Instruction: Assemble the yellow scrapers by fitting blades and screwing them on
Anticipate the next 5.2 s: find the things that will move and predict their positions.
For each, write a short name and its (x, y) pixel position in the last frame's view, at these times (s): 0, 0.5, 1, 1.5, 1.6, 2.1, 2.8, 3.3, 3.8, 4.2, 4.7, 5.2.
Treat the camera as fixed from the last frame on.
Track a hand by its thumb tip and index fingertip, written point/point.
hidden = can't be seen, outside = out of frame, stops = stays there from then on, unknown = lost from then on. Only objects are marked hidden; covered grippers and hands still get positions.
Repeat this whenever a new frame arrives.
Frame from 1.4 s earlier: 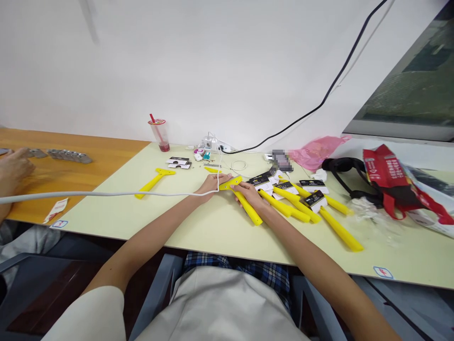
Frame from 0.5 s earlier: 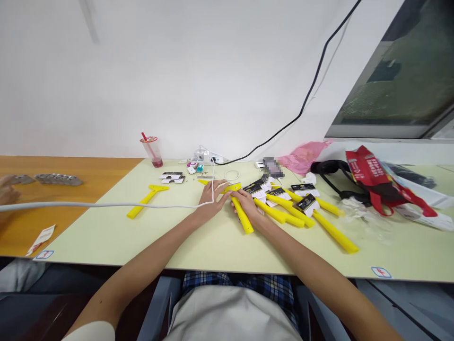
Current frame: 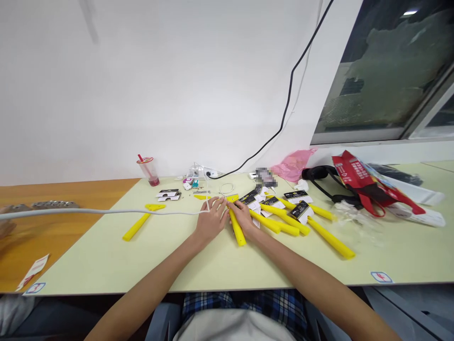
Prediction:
yellow scraper: (235, 221) (235, 222) (240, 217) (231, 209) (227, 205) (206, 202) (174, 194) (175, 195) (183, 198) (192, 203) (198, 206) (199, 207)
green and yellow screwdriver: hidden hidden hidden (242, 196) (240, 197) (242, 196) (226, 187) (217, 183) (216, 182) (217, 171) (213, 169) (212, 172)
left hand: (226, 210)/(230, 201) (226, 213)/(230, 201) (237, 211)/(240, 195) (238, 210)/(234, 188) (236, 208)/(231, 188) (209, 202)/(210, 185) (175, 187)/(169, 178) (175, 188)/(166, 180) (185, 191)/(178, 184) (196, 196)/(191, 189) (202, 199)/(199, 189) (203, 199)/(201, 190)
right hand: (225, 202)/(229, 206) (226, 201)/(231, 209) (237, 197)/(239, 204) (235, 195)/(230, 195) (234, 195)/(227, 194) (239, 190)/(246, 176) (221, 185)/(229, 181) (212, 182)/(216, 179) (211, 179)/(216, 177) (211, 168)/(217, 166) (207, 167)/(212, 163) (205, 170)/(209, 166)

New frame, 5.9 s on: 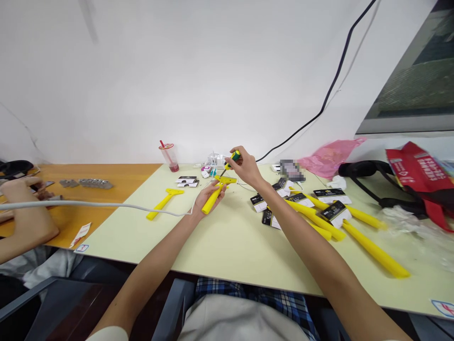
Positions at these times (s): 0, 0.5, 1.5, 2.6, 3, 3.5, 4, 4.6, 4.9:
yellow scraper: (215, 194) (216, 195) (217, 195) (218, 196) (221, 201) (222, 204) (220, 206) (218, 200) (218, 202)
left hand: (220, 188)/(218, 179) (221, 189)/(220, 179) (222, 189)/(221, 179) (222, 190)/(222, 180) (228, 194)/(225, 185) (227, 197)/(226, 189) (224, 197)/(224, 192) (222, 192)/(221, 186) (223, 193)/(221, 186)
right hand: (225, 157)/(230, 154) (224, 158)/(229, 155) (224, 157)/(230, 154) (224, 158)/(229, 155) (222, 164)/(224, 158) (228, 170)/(224, 160) (226, 173)/(221, 163) (227, 167)/(222, 162) (224, 165)/(223, 165)

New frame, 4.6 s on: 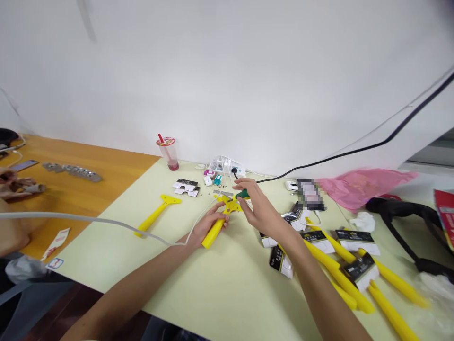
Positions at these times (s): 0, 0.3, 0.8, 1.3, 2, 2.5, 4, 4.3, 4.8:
left hand: (226, 216)/(225, 203) (227, 219)/(225, 204) (228, 218)/(223, 200) (227, 219)/(223, 200) (227, 219)/(223, 201) (227, 219)/(223, 201) (228, 220)/(225, 206) (223, 213)/(221, 201) (218, 211)/(213, 199)
right hand: (240, 198)/(233, 190) (234, 192)/(234, 191) (231, 193)/(228, 190) (229, 191)/(231, 188) (227, 192)/(225, 189) (230, 192)/(229, 188) (232, 197)/(240, 194) (239, 189)/(242, 188) (234, 193)/(235, 190)

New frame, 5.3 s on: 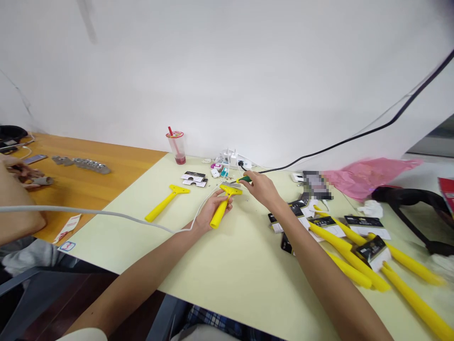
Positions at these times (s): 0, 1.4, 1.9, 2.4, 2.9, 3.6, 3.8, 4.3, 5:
green and yellow screwdriver: (244, 179) (258, 176) (257, 176) (257, 178) (256, 181) (256, 175) stops
left hand: (229, 197)/(225, 188) (231, 199)/(230, 187) (231, 198)/(231, 187) (231, 197)/(230, 188) (235, 200)/(230, 187) stops
right hand: (242, 180)/(242, 178) (253, 176)/(256, 177) (252, 177)/(256, 178) (251, 181)/(255, 181) (252, 175)/(257, 173) (253, 177)/(248, 171) (246, 177)/(249, 175) (247, 176)/(247, 173) (253, 176)/(243, 165)

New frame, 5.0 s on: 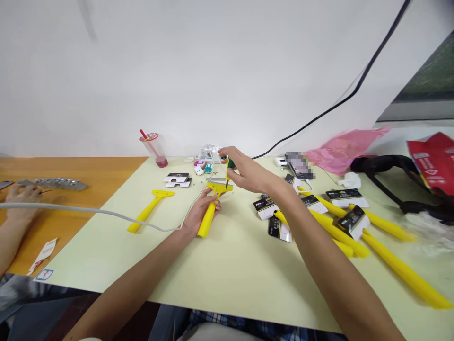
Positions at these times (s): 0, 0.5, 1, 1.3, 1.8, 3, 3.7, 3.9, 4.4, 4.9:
yellow scraper: (211, 208) (210, 207) (211, 206) (210, 206) (210, 207) (207, 206) (198, 200) (198, 201) (193, 211) (195, 212)
green and yellow screwdriver: (230, 167) (230, 170) (228, 165) (229, 167) (226, 166) (228, 167) (250, 140) (241, 148) (182, 165) (194, 161)
black and white packaging card: (177, 177) (177, 177) (177, 177) (177, 177) (177, 177) (177, 177) (177, 177) (177, 177) (172, 177) (182, 163)
left hand: (218, 196)/(215, 186) (217, 194)/(213, 185) (217, 194)/(213, 186) (216, 194)/(212, 186) (216, 193)/(211, 186) (214, 194)/(208, 184) (201, 191)/(196, 181) (200, 191)/(199, 183) (197, 194)/(204, 197) (199, 190)/(205, 193)
right hand: (227, 169)/(216, 159) (228, 172)/(222, 168) (228, 169)/(222, 165) (227, 172)/(221, 165) (225, 173)/(214, 160) (223, 173)/(221, 169) (238, 142)/(237, 130) (228, 144)/(228, 143) (177, 183)/(183, 170) (190, 168)/(189, 162)

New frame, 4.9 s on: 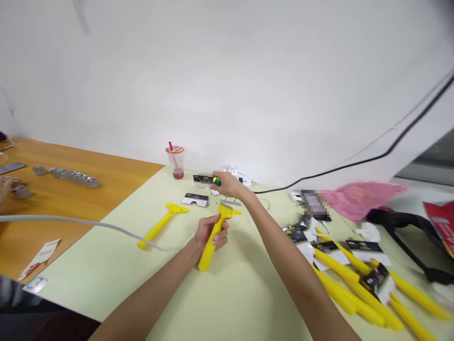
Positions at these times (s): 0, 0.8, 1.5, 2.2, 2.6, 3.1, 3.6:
yellow scraper: (214, 237) (295, 245) (288, 149) (291, 186) (283, 202) (292, 201) (285, 199)
green and yellow screwdriver: (216, 181) (338, 166) (302, 187) (325, 182) (320, 185) (337, 182) (336, 177)
black and white packaging card: (204, 181) (308, 150) (280, 188) (296, 167) (283, 183) (297, 174) (290, 164)
left hand: (221, 213)/(226, 218) (303, 217)/(304, 242) (308, 140)/(281, 122) (306, 173)/(288, 169) (288, 185)/(276, 186) (307, 175)/(289, 156) (294, 173)/(277, 158)
right hand: (212, 187)/(211, 181) (320, 162)/(317, 164) (303, 197)/(296, 197) (306, 183)/(303, 185) (298, 185)/(297, 184) (310, 178)/(312, 178) (312, 171)/(314, 160)

